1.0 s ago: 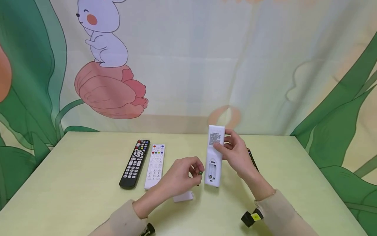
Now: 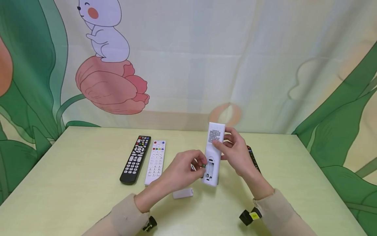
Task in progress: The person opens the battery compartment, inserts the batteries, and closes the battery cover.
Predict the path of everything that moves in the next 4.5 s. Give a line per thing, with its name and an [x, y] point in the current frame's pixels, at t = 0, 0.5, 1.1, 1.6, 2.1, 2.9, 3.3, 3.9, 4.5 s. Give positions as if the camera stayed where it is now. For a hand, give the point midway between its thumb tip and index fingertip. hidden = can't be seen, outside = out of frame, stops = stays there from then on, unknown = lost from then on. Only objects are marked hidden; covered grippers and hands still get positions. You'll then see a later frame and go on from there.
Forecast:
white remote control: [214, 154] [212, 153] [212, 152] [210, 152] [211, 153] [209, 152] [210, 153] [221, 149] [222, 147]
green battery: [203, 167] [205, 165] [206, 165] [205, 169] [206, 169] [204, 169] [206, 170] [217, 165] [219, 164]
left hand: [199, 162] [201, 161] [203, 161] [201, 157] [200, 152] [198, 154] [199, 156] [200, 163] [201, 169]
right hand: [209, 133] [208, 133] [208, 133] [206, 133] [207, 133] [205, 133] [207, 134] [215, 131] [216, 130]

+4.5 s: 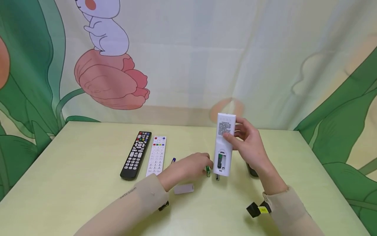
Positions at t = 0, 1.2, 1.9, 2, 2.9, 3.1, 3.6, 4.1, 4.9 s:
green battery: [220, 161] [222, 157] [219, 157] [218, 157] [211, 155] [211, 155] [210, 153] [211, 152] [210, 156]
green battery: [208, 171] [207, 174] [207, 164] [208, 162] [209, 159] [209, 159] [210, 159] [211, 158] [213, 158]
left hand: [202, 166] [199, 167] [199, 161] [201, 160] [202, 157] [202, 159] [205, 158] [204, 158] [204, 149]

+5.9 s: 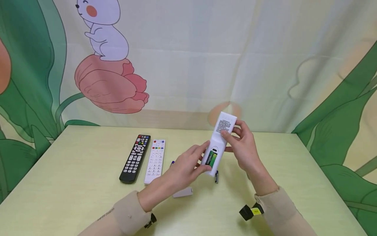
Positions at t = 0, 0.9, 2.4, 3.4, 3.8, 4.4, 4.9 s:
green battery: [209, 158] [207, 160] [213, 165] stops
green battery: [213, 159] [211, 161] [217, 165] stops
white battery cover: [183, 193] [183, 193] [183, 193] [186, 192] [186, 189] [188, 184] [196, 176]
left hand: [204, 151] [202, 150] [186, 179] [187, 182] [186, 179] [190, 173] [196, 166]

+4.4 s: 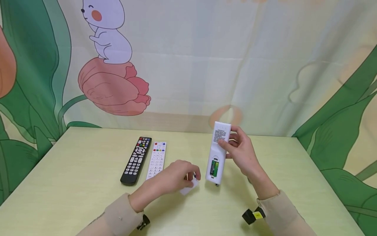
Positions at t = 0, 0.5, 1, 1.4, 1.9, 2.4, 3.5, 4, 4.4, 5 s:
white remote control: [219, 153] [218, 153] [217, 154] [215, 155] [214, 155] [213, 154] stops
white battery cover: [189, 186] [197, 178] [203, 176] [206, 174] [208, 174] [207, 173] stops
left hand: [191, 176] [197, 168] [199, 165] [202, 164] [203, 164] [203, 164] [201, 158] [201, 150] stops

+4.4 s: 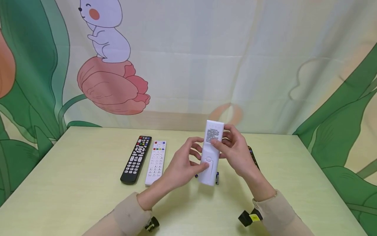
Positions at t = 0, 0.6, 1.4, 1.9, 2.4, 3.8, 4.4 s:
white remote control: [211, 153] [210, 153] [212, 148] [208, 148] [207, 149] [211, 145] [219, 147]
white battery cover: [207, 169] [206, 170] [206, 163] [202, 163] hidden hidden hidden
left hand: [200, 148] [200, 148] [203, 153] [201, 153] [200, 152] [200, 152] [199, 161]

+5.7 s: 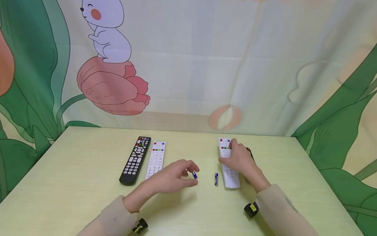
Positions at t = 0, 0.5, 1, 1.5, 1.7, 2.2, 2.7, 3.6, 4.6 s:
white remote control with colored buttons: [156, 163] [156, 163] [156, 163] [156, 163] [156, 163] [156, 163] [156, 164] [156, 164] [164, 151]
left hand: [193, 170] [189, 165] [181, 159] [174, 154] [171, 151] [162, 151] [161, 152] [159, 151] [166, 142]
right hand: [217, 150] [218, 152] [217, 153] [218, 151] [218, 150] [217, 152] [214, 154] [213, 156] [211, 157]

